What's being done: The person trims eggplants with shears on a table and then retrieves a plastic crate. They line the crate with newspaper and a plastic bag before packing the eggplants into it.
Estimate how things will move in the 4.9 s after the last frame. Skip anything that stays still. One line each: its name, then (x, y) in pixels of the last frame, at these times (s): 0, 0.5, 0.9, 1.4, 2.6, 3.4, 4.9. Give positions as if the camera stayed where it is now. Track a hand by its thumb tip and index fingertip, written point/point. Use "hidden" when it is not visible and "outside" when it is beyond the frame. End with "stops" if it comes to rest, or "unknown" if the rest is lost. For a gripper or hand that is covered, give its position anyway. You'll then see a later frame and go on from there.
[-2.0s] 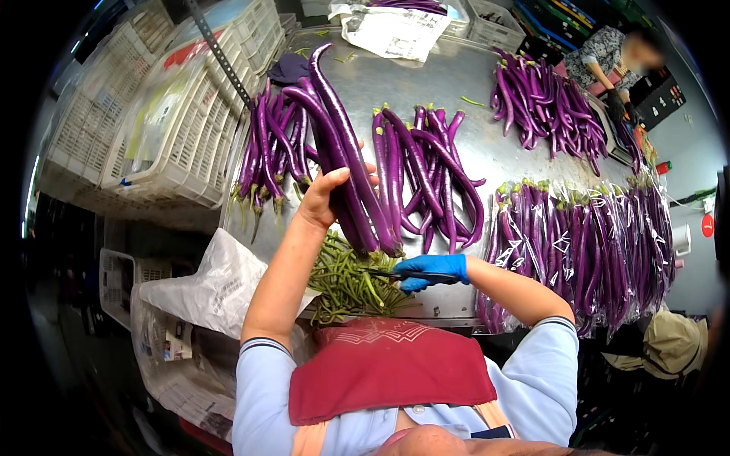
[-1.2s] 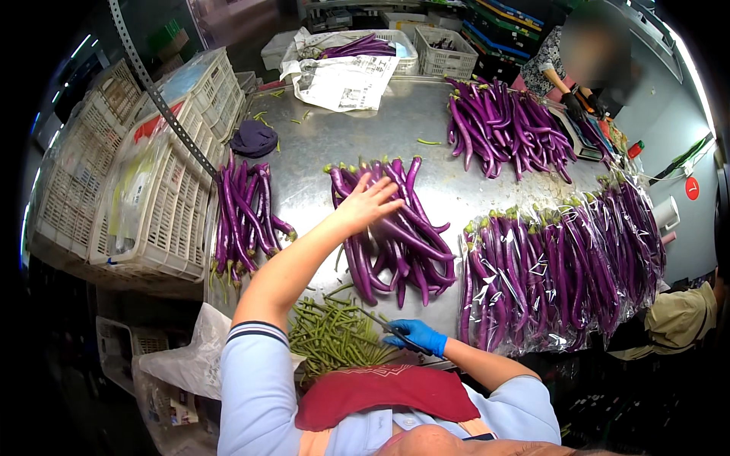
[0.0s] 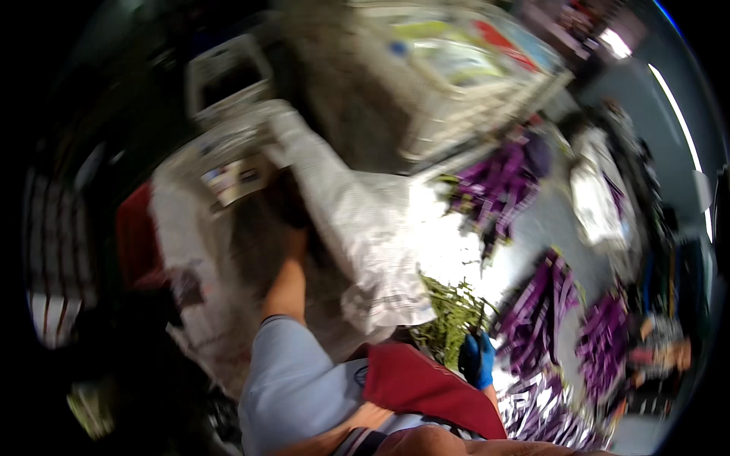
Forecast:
black shears: (479, 336) (451, 357) (446, 361) (437, 346) (490, 327) (478, 352) (489, 346)
handful of purple eggplants: hidden hidden hidden (260, 244) (517, 262) (536, 268) (520, 245)
left hand: (308, 224)/(302, 219) (384, 203)/(380, 201) (397, 209)/(393, 208) (238, 228)/(255, 231) (507, 294)/(515, 278) (530, 268)/(541, 269) (520, 265)/(515, 261)
right hand: (468, 336)/(468, 330) (446, 360)/(449, 353) (444, 360)/(450, 353) (438, 345)/(443, 332) (496, 323)/(505, 300) (483, 370)/(480, 348) (492, 350)/(489, 342)

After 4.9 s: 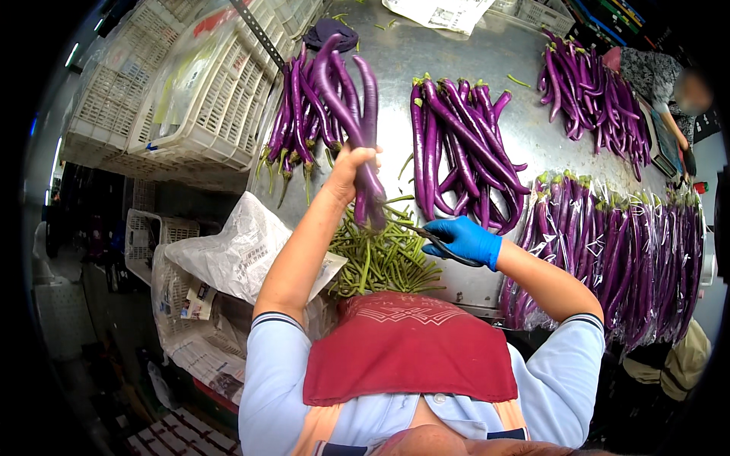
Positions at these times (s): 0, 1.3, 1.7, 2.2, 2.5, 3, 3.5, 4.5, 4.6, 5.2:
black shears: (436, 241) (437, 267) (445, 270) stops
handful of purple eggplants: (357, 131) (445, 158) (434, 153) (429, 150) (432, 146) (505, 83) (546, 72) hidden hidden hidden
pile of trimmed eggplants: (465, 150) (465, 150) (465, 150) (452, 147) (456, 142) (520, 86) (557, 79) (550, 71) (548, 70) (554, 75)
single long eggplant: hidden hidden hidden hidden hidden hidden hidden (467, 137) (459, 139) (502, 92)
left hand: (371, 149)/(375, 145) (437, 123)/(468, 123) (410, 138)/(395, 138) (424, 132)/(422, 139) (424, 132)/(426, 134) (500, 64)/(497, 65) (537, 67)/(524, 56) (461, 161)/(458, 143) (455, 167)/(451, 148) (497, 126)/(491, 101)
right hand: (426, 250)/(428, 238) (439, 283)/(434, 265) (528, 147)/(519, 153) (496, 137)/(472, 140) (485, 140)/(464, 131) (550, 92)/(531, 86) (568, 80)/(572, 71) (562, 81)/(564, 68) (567, 87)/(570, 74) (549, 76)/(547, 72)

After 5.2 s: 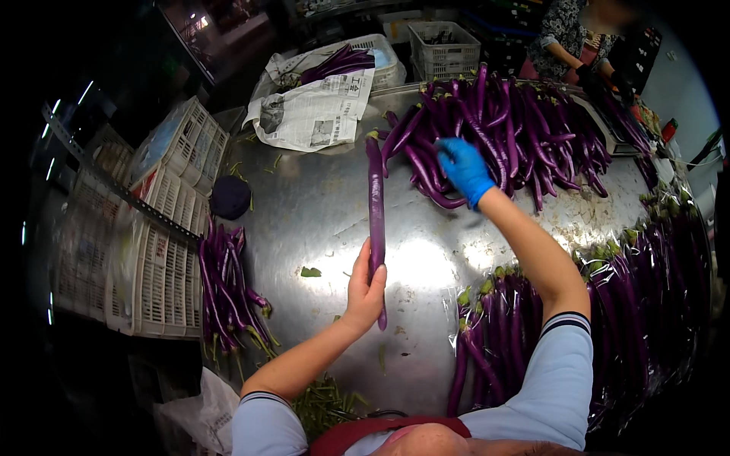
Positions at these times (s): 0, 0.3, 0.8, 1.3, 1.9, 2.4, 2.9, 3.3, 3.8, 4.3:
single long eggplant: (378, 222) (412, 194) hidden hidden hidden hidden hidden hidden hidden hidden
bunch of long-stemmed eggplants: (228, 285) (228, 285) (228, 285) (228, 285) (238, 273) (250, 284) (155, 345) outside outside outside
left hand: (382, 269)/(369, 240) (415, 268)/(404, 237) (301, 366)/(300, 354) (247, 411)/(244, 400) (220, 291)/(217, 290) (227, 297)/(238, 292) (164, 389)/(158, 369) outside unknown
right hand: (440, 156)/(438, 151) (408, 203)/(407, 189) (474, 156)/(465, 140) (355, 350)/(345, 339) (259, 272)/(277, 255) (234, 287)/(236, 294) (163, 404)/(148, 360) outside unknown

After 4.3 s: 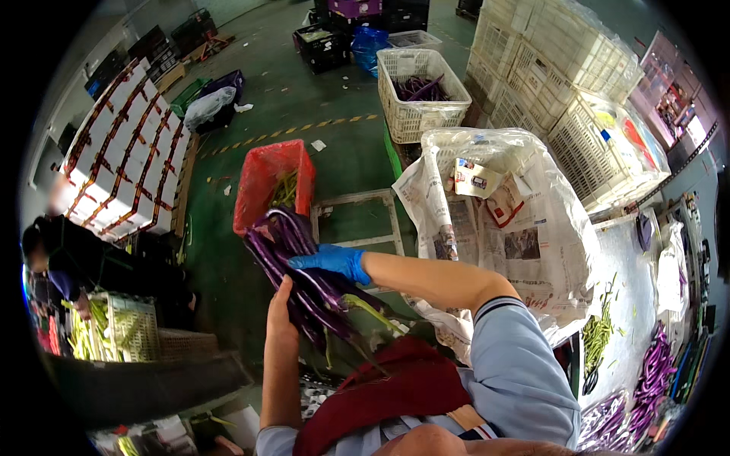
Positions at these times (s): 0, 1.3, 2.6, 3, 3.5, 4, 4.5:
bunch of long-stemmed eggplants: (302, 274) (377, 184) (418, 87) stops
large cream plastic crate: (502, 228) (502, 228) (498, 243) (523, 214) (541, 210) stops
newspaper sheet: (542, 234) (542, 234) (542, 234) (542, 234) (537, 254) (536, 245) (543, 259)
newspaper sheet: (431, 234) (431, 234) (431, 234) (431, 234) (426, 264) (420, 274) (476, 254)
left hand: (285, 276)/(297, 274) (358, 142)/(360, 153) (440, 139)/(445, 128) (470, 178)/(490, 167) (416, 206)/(437, 210) (423, 249)/(438, 262) (486, 204)/(485, 209)
right hand: (290, 262)/(292, 263) (365, 138)/(367, 141) (534, 352)/(546, 361) (559, 333)/(572, 327) (548, 279)/(543, 279) (513, 249)/(502, 242) (516, 275)/(513, 274)

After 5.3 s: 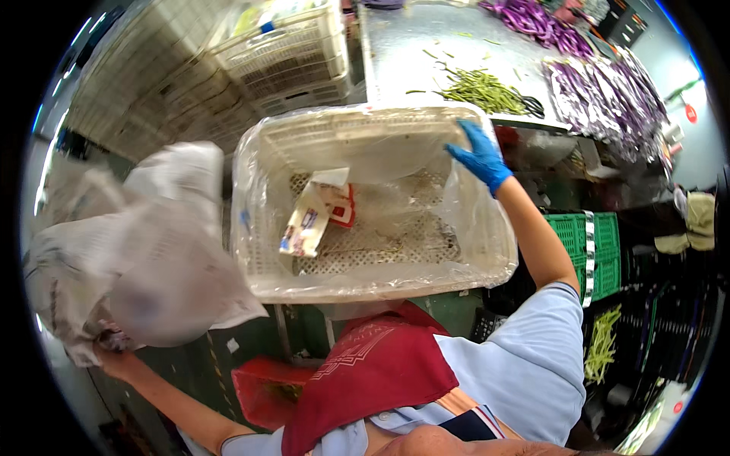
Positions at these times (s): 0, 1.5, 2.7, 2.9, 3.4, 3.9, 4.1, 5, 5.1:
newspaper sheet: (165, 222) (312, 383) (365, 347) (371, 335) (371, 335) (369, 353) (376, 354) (393, 363) (395, 367)
newspaper sheet: (125, 285) (331, 423) (373, 409) (376, 403) (371, 402) (379, 418) (378, 420) (403, 429) (407, 431)
clear plastic bag: (374, 211) (376, 224) (459, 212) (458, 214) (484, 239) (418, 230) (394, 206) (324, 240) (320, 242)
small printed leaflet: (310, 217) (285, 359) (354, 319) (359, 308) (371, 302) (357, 325) (361, 326) (374, 338) (376, 346)
left hand: (98, 337)/(98, 331) (302, 413)/(286, 408) (356, 382)/(342, 373) (357, 374)/(345, 363) (359, 371)/(350, 358) (359, 388)/(348, 382) (367, 389)/(355, 384) (389, 397)/(374, 393) (392, 398)/(381, 396)
right hand: (453, 147)/(462, 118) (460, 186)/(471, 160) (506, 178)/(496, 185) (504, 230)/(497, 235) (495, 243)/(497, 264) (523, 83)/(515, 100) (486, 103)/(483, 105) (243, 287)/(214, 268) (251, 293)/(216, 270)

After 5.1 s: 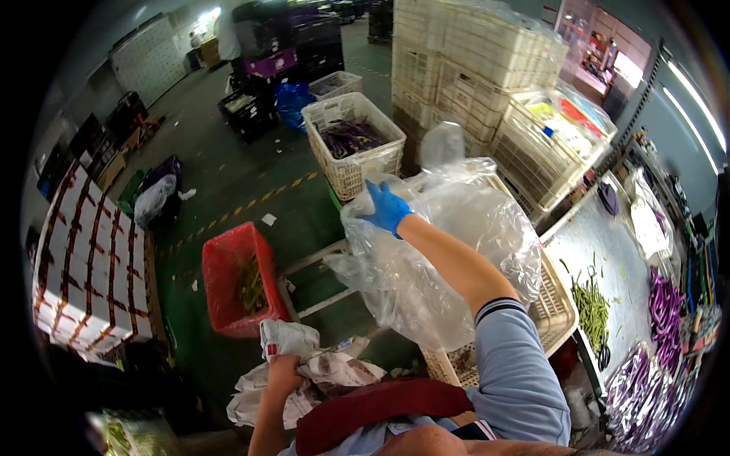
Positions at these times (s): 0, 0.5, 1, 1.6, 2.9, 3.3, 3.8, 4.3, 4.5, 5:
newspaper sheet: (333, 368) (335, 365) (341, 355) (341, 368) (338, 363) (347, 343) (354, 365) (350, 385) (360, 375) (383, 370)
newspaper sheet: (268, 399) (282, 400) (277, 383) (272, 390) (282, 402) (276, 359) (278, 379) (293, 413) (299, 397) (322, 389)
clear plastic bag: (433, 256) (457, 245) (451, 259) (440, 256) (456, 150) (535, 149) (484, 263) (477, 241) (508, 229) (536, 435)
small printed leaflet: (346, 345) (347, 339) (355, 336) (349, 347) (340, 340) (359, 318) hidden hidden hidden hidden
left hand: (306, 374)/(303, 363) (311, 372)/(304, 363) (313, 359)/(310, 350) (312, 372)/(306, 362) (309, 371)/(305, 361) (316, 339)/(313, 329) (319, 366)/(316, 357) (315, 391)/(307, 384) (323, 378)/(317, 369) (345, 363)/(342, 353)
right hand: (365, 217)/(371, 182) (402, 180)/(404, 168) (493, 313)/(495, 305) (478, 289)/(474, 294) (517, 61)/(518, 62) (589, 156)/(588, 144) (502, 249)/(503, 249) (524, 211)/(525, 208) (578, 207)/(578, 204) (570, 403)/(568, 403)

